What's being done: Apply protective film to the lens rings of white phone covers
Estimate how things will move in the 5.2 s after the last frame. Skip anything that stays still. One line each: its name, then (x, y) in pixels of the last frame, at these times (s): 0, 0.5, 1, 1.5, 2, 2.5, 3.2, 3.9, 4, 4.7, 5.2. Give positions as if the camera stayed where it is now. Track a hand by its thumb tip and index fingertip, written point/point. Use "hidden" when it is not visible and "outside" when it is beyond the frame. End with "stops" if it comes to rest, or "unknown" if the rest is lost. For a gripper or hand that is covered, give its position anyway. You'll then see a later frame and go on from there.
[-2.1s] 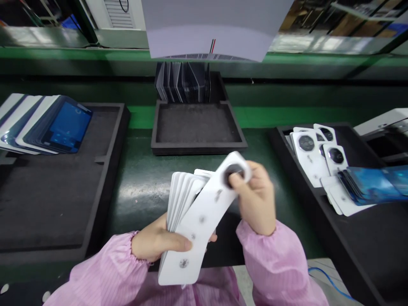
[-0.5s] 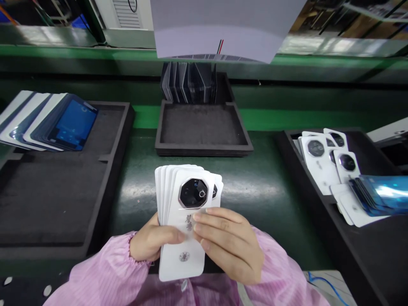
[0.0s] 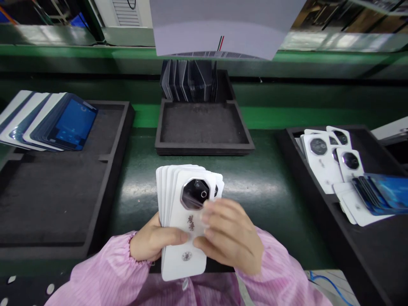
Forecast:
fanned stack of white phone covers: (181, 222) (179, 225) (182, 223) (189, 225) (182, 222) (181, 222) (185, 224) (172, 219) (176, 220) (188, 224) (182, 222)
white phone cover: (189, 225) (201, 223) (215, 220) (215, 220) (215, 220) (215, 220) (215, 220) hidden hidden hidden hidden
white phone cover: hidden (184, 230) (186, 227) (196, 232) (188, 225) (188, 224) (192, 227) (210, 210) (211, 213) (219, 200) (219, 200)
white phone cover: hidden hidden hidden hidden hidden hidden hidden (177, 224) (182, 224) (194, 230) (187, 225)
left hand: (191, 238)/(200, 217) (184, 246)/(208, 214) (187, 240)/(206, 211) (195, 248)/(213, 228) (187, 240)/(197, 219) (187, 241)/(198, 219) (193, 245)/(206, 220) (172, 235)/(199, 206) (179, 238)/(203, 210) (192, 246)/(212, 231) (184, 246)/(195, 226)

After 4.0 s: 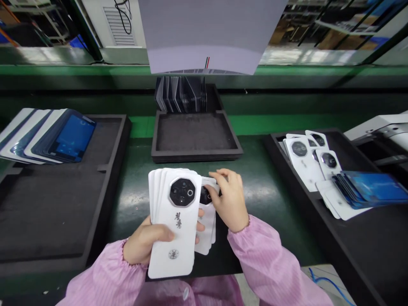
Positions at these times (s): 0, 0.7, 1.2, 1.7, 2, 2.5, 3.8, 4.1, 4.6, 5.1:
fanned stack of white phone covers: (173, 223) (185, 227) (178, 225) (179, 225) (181, 226) (171, 221) (186, 227) (180, 226) (180, 226) (184, 229)
white phone cover: (206, 216) (211, 201) (211, 201) (211, 201) (211, 201) (211, 201) hidden hidden hidden hidden
white phone cover: (177, 224) (190, 232) (183, 226) (184, 226) (186, 227) (268, 178) (211, 201) stops
white phone cover: hidden hidden hidden hidden hidden (176, 222) (190, 232) (185, 228) (185, 230) (191, 236)
left hand: (176, 239)/(197, 212) (189, 248)/(207, 233) (181, 248)/(191, 228) (182, 246)/(191, 228) (185, 246)/(195, 225) (175, 239)/(196, 213) (187, 246)/(205, 233) (180, 246)/(192, 231) (183, 249)/(191, 235) (197, 251)/(212, 235)
right hand: (209, 185)/(209, 178) (207, 201)/(213, 203) (203, 244)/(195, 248) (201, 239)/(195, 242) (198, 223)/(200, 199) (284, 168)/(277, 172) (206, 198)/(211, 202) (200, 236)/(192, 239) (202, 244)/(196, 247) (195, 213)/(204, 182)

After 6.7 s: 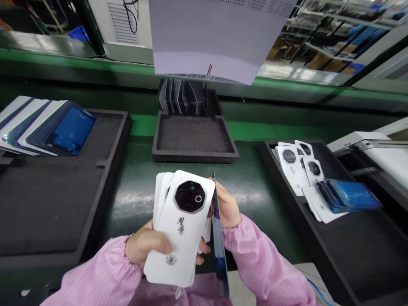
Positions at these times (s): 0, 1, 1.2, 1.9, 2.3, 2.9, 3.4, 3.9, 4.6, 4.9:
fanned stack of white phone covers: (175, 227) (163, 218) (171, 221) (166, 221) (168, 226) (168, 224) (167, 224) (168, 225) (169, 223) (171, 227)
white phone cover: (218, 234) (202, 209) (204, 215) stops
white phone cover: (180, 229) (167, 218) (175, 220) (170, 219) (171, 226) (172, 224) (172, 224) (172, 225) (172, 223) (174, 227)
clear protective lens film: hidden hidden hidden (214, 194) (182, 195) (174, 193) (174, 192) (177, 192) hidden hidden
left hand: (171, 254)/(202, 231) (161, 240)/(187, 204) (176, 242)/(195, 210) (171, 242)/(192, 207) (169, 253)/(195, 216) (168, 250)/(194, 214) (168, 250)/(194, 217) (167, 251)/(195, 216) (170, 245)/(189, 220) (171, 259)/(198, 226)
right hand: (212, 181)/(208, 187) (211, 183)/(214, 184) (228, 177)/(221, 172) (224, 196)/(225, 194) (197, 197)/(196, 185) (183, 192)/(182, 192) (183, 190)/(180, 193) (190, 191)/(189, 190) (181, 190)/(185, 169) (176, 190)/(178, 178)

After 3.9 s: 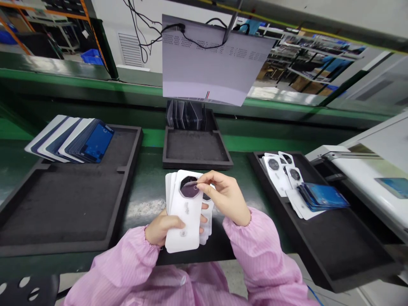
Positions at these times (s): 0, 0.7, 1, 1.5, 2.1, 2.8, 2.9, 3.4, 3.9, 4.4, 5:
fanned stack of white phone covers: (183, 211) (183, 211) (185, 213) (189, 213) (193, 213) (187, 211) (186, 211) (186, 212) (192, 216) (184, 213) (191, 218)
white phone cover: (186, 211) (186, 211) (188, 213) (192, 213) (196, 212) (191, 210) (190, 211) (190, 211) (199, 212) (208, 207) (212, 193)
white phone cover: hidden hidden hidden hidden hidden hidden hidden hidden hidden (187, 210) (196, 217)
left hand: (184, 228)/(203, 205) (185, 226)/(198, 209) (187, 234)/(205, 212) (190, 228)/(207, 211) (194, 227)/(211, 212) (189, 227)/(203, 214) (187, 226)/(200, 209) (187, 229)/(201, 210) (202, 231)/(213, 216) (183, 219)/(205, 210) (196, 232)/(207, 224)
right hand: (199, 185)/(199, 184) (193, 186)/(195, 170) (189, 185)/(190, 177) (197, 177)/(193, 180) (211, 184)/(209, 175) (207, 204)/(200, 207) (205, 214)/(194, 215) (208, 212)/(196, 211) (206, 191)/(205, 181) (211, 185)/(210, 185) (206, 191)/(209, 191)

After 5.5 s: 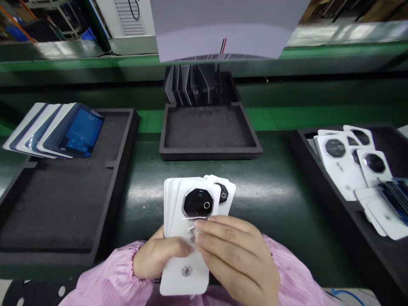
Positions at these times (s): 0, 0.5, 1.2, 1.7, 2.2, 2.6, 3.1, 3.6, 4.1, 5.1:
fanned stack of white phone covers: (186, 235) (186, 233) (189, 240) (184, 231) (192, 234) (193, 233) (191, 234) (190, 234) (191, 234) (196, 238)
white phone cover: (192, 235) (191, 234) (282, 186) (223, 222) stops
white phone cover: hidden hidden (192, 241) (188, 231) (197, 236) (197, 234) (195, 237) (196, 237) (196, 237) (200, 242)
clear protective lens film: hidden hidden hidden hidden hidden hidden (216, 207) (209, 207) (207, 206) hidden
left hand: (189, 253)/(198, 241) (190, 252)/(201, 239) (191, 260)/(221, 234) (189, 228)/(212, 221) (200, 237)/(213, 233) (200, 235)/(213, 229) (196, 230)/(219, 229) (197, 235)/(218, 231) (199, 235)/(218, 229) (202, 246)/(220, 239)
right hand: (209, 254)/(200, 262) (208, 254)/(196, 267) (308, 171)/(309, 167) (226, 185)/(226, 176) (214, 201)/(222, 196) (216, 200)/(222, 206) (229, 203)/(244, 180) (218, 201)/(226, 179) (216, 202)/(222, 179) (214, 201)/(216, 188)

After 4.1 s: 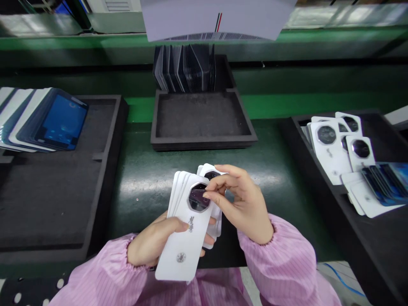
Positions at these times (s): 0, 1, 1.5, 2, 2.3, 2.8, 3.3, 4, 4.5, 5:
fanned stack of white phone covers: (184, 225) (189, 229) (186, 223) (182, 222) (179, 221) (185, 220) (171, 225) (187, 225) (185, 225) (181, 223)
white phone cover: (189, 227) (194, 231) (191, 226) (187, 224) (184, 222) (193, 223) (224, 187) (213, 210) stops
white phone cover: hidden hidden hidden hidden hidden hidden (176, 227) (191, 227) (190, 228) (187, 225)
left hand: (191, 226)/(211, 219) (195, 236)/(213, 228) (190, 232)/(206, 224) unknown
right hand: (208, 192)/(215, 169) (206, 192)/(208, 179) (209, 192)/(212, 186) (205, 217)/(196, 222) (203, 227)/(194, 231) (198, 204)/(207, 178) (245, 162)/(249, 159) (205, 193)/(208, 187) (206, 198)/(209, 204) (205, 236)/(195, 252)

